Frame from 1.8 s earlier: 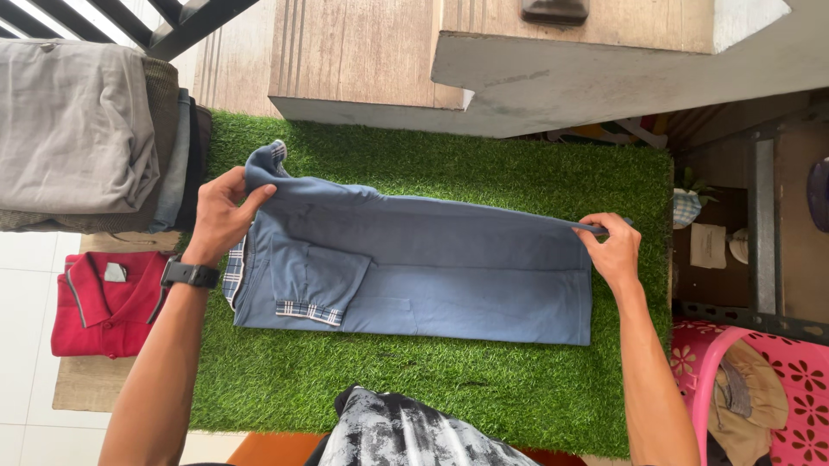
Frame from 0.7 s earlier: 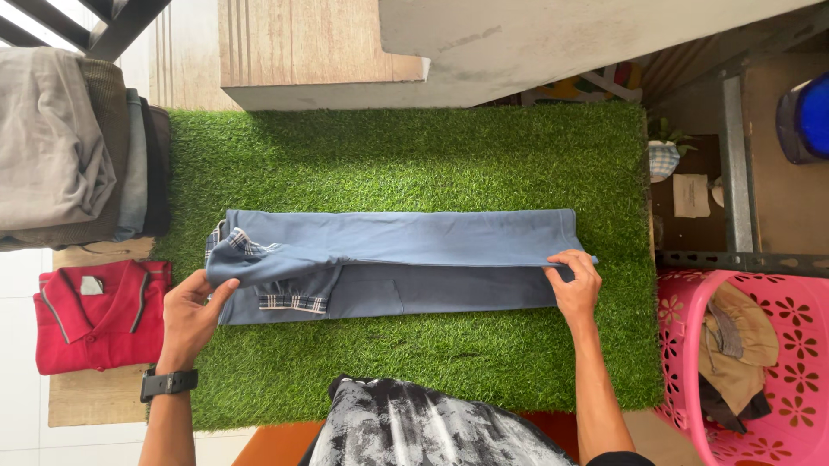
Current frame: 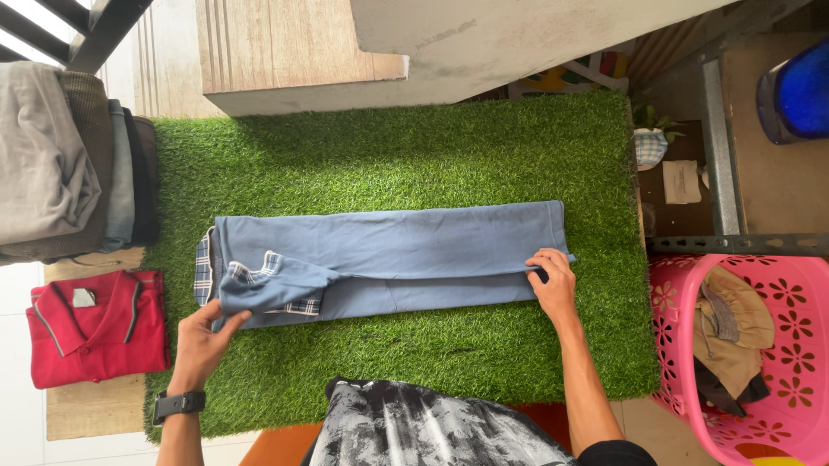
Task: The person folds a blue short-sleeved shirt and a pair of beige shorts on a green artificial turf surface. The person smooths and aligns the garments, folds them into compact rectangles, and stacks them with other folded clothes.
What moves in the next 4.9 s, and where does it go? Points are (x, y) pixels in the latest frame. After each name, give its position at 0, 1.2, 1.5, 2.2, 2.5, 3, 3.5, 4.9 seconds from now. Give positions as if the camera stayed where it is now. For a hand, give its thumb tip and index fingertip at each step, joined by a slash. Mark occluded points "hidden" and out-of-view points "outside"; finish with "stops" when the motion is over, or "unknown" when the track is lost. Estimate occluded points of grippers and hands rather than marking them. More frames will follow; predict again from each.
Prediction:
blue polo shirt with plaid collar: (386, 263) (385, 264) (384, 262) (383, 265) (385, 265) (373, 265) (372, 263) (342, 275)
left hand: (247, 317)/(244, 303) (269, 221)/(264, 218) (317, 223)/(315, 204) (423, 247)/(405, 211) (425, 250)/(402, 211) (423, 270)/(401, 240) (411, 306)/(406, 278) (232, 344)/(233, 332)
right hand: (530, 273)/(530, 263) (479, 208)/(484, 206) (450, 215)/(455, 200) (495, 219)/(513, 190) (523, 211)/(551, 189) (518, 253)/(548, 232) (509, 289)/(539, 269) (302, 325)/(303, 312)

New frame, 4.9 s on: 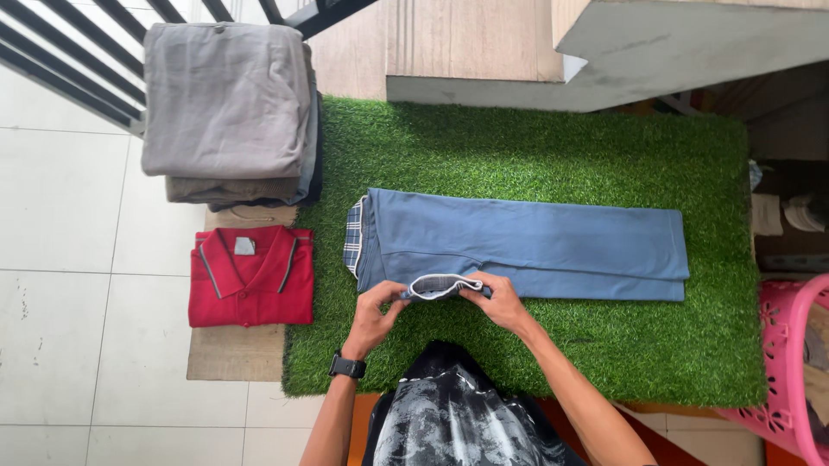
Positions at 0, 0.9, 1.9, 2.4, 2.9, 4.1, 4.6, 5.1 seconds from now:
blue polo shirt with plaid collar: (516, 249) (520, 244) (510, 245) (517, 243) (514, 242) (527, 248) (532, 248) (539, 249)
left hand: (406, 301)/(407, 289) (424, 248)/(419, 211) (438, 240)/(432, 211) (436, 226)/(417, 195) (479, 232)/(472, 201) (548, 283)/(533, 253) (610, 277)/(597, 243) (676, 250)/(663, 214)
right hand: (461, 293)/(458, 282) (469, 243)/(464, 229) (443, 240)/(458, 209) (462, 255)/(483, 221) (515, 271)/(534, 240) (671, 257)/(690, 256) (664, 257)/(669, 260) (680, 265)/(673, 264)

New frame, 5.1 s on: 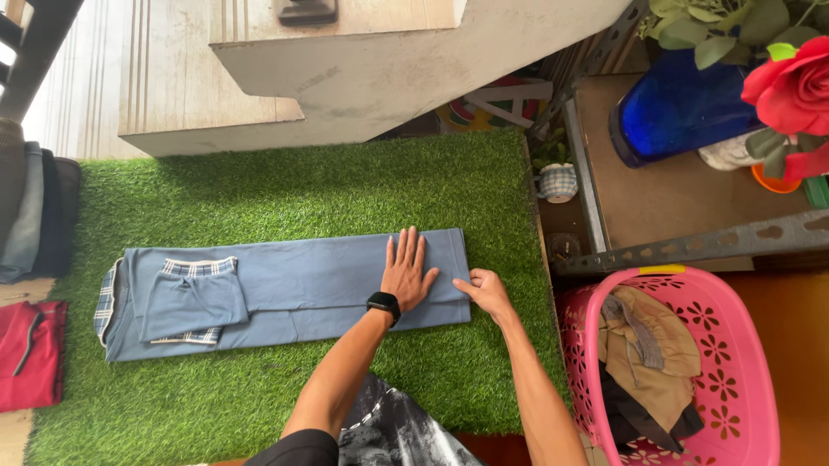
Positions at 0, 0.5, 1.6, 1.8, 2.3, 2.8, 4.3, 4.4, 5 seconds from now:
blue polo shirt with plaid collar: (288, 291) (294, 287) (269, 283) (261, 283) (248, 293) stops
left hand: (436, 269)/(420, 235) (441, 277)/(429, 244) (418, 253)/(409, 261) (394, 253)/(392, 264) (355, 253)/(355, 260) (341, 255)/(340, 263) (338, 268)/(325, 263) (339, 269)/(327, 265) (330, 285)/(313, 275)
right hand: (455, 282)/(459, 280) (451, 279)/(450, 272) (399, 291)/(406, 272) (380, 299)/(395, 262) (365, 305)/(370, 280) (356, 305)/(371, 267) (360, 299)/(365, 267) (358, 288)/(362, 256) (356, 273)/(367, 240)

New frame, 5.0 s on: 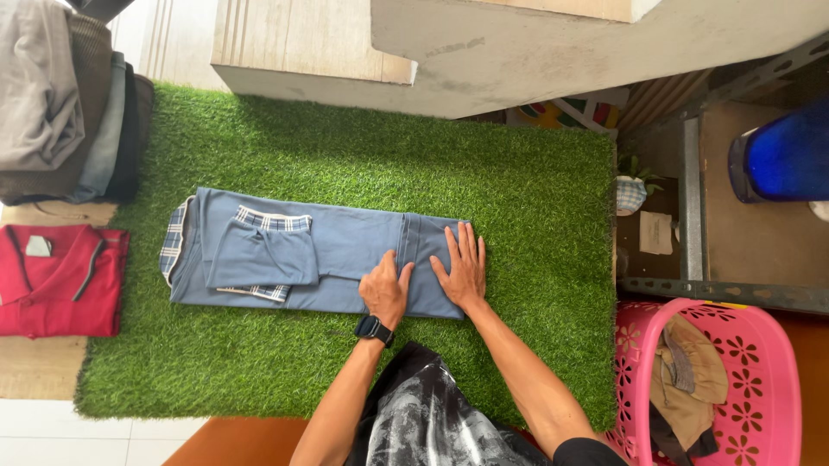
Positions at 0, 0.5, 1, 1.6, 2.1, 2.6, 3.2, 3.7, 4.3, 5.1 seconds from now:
blue polo shirt with plaid collar: (319, 258) (326, 256) (324, 255) (320, 255) (320, 262) (319, 262) (319, 260) (294, 264) (261, 254) (273, 253)
left hand: (410, 266)/(393, 252) (435, 257)/(428, 226) (432, 259)/(412, 226) (421, 251)/(408, 223) (414, 279)/(403, 251) (412, 290)/(402, 262) (403, 289)/(399, 268) (383, 270)/(391, 262) (344, 247)/(349, 251) (321, 258)/(324, 250)
right hand: (432, 258)/(450, 226) (440, 254)/(445, 228) (446, 247)/(472, 222) (450, 253)/(469, 240) (446, 283)/(458, 266) (455, 283)/(457, 267) (451, 279)/(456, 261) (401, 274)/(415, 251) (311, 277)/(326, 271) (360, 263)/(368, 252)

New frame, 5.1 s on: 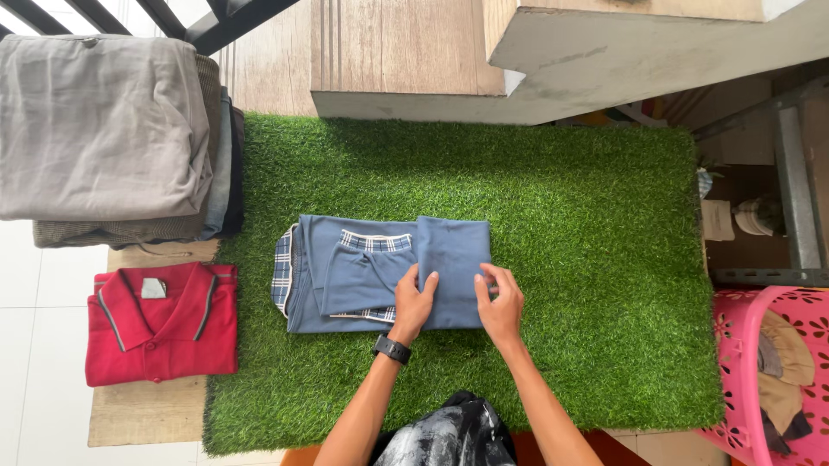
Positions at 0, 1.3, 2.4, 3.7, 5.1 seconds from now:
blue polo shirt with plaid collar: (385, 274) (387, 277) (385, 277) (342, 274) (334, 274)
left hand: (435, 275)/(432, 267) (410, 279)/(403, 273) (425, 285)/(406, 254) (342, 249)/(373, 263) (311, 294)/(288, 266)
right hand: (479, 278)/(482, 266) (415, 278)/(421, 244) (469, 281)/(483, 270) (343, 271)/(362, 255) (324, 318)/(331, 259)

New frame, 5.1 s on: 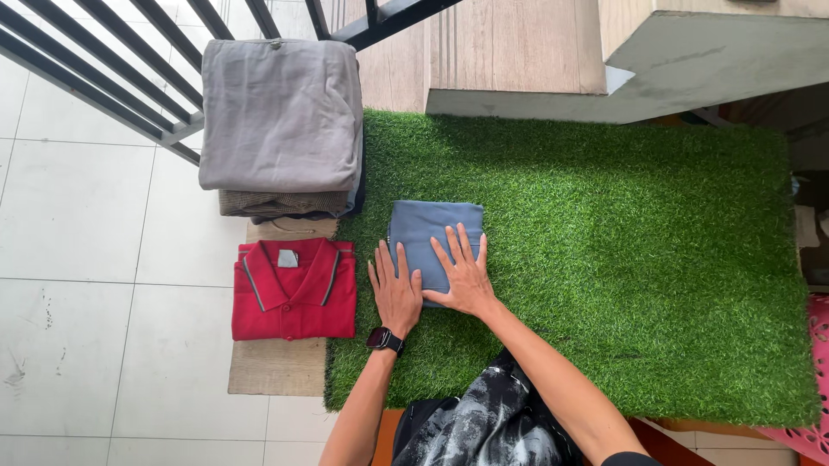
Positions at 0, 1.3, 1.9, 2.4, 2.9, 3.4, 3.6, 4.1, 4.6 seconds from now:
blue polo shirt with plaid collar: (437, 252) (444, 278) (482, 302) (530, 345) (548, 394) (488, 383) (432, 378) (324, 349) (274, 307)
left hand: (416, 269)/(397, 243) (432, 308)/(429, 288) (447, 321)/(471, 306) (460, 329)/(475, 318) (510, 379)/(502, 354) (436, 397)/(445, 346) (382, 400)/(386, 340) (276, 381)/(271, 325) (223, 333)/(221, 281)
right hand: (424, 294)/(435, 238) (453, 307)/(465, 271) (578, 422)/(583, 394) (625, 377)/(584, 345) (600, 412)/(593, 384) (543, 397)/(542, 375) (482, 383)/(479, 363) (364, 349)/(365, 331) (311, 306)/(314, 290)

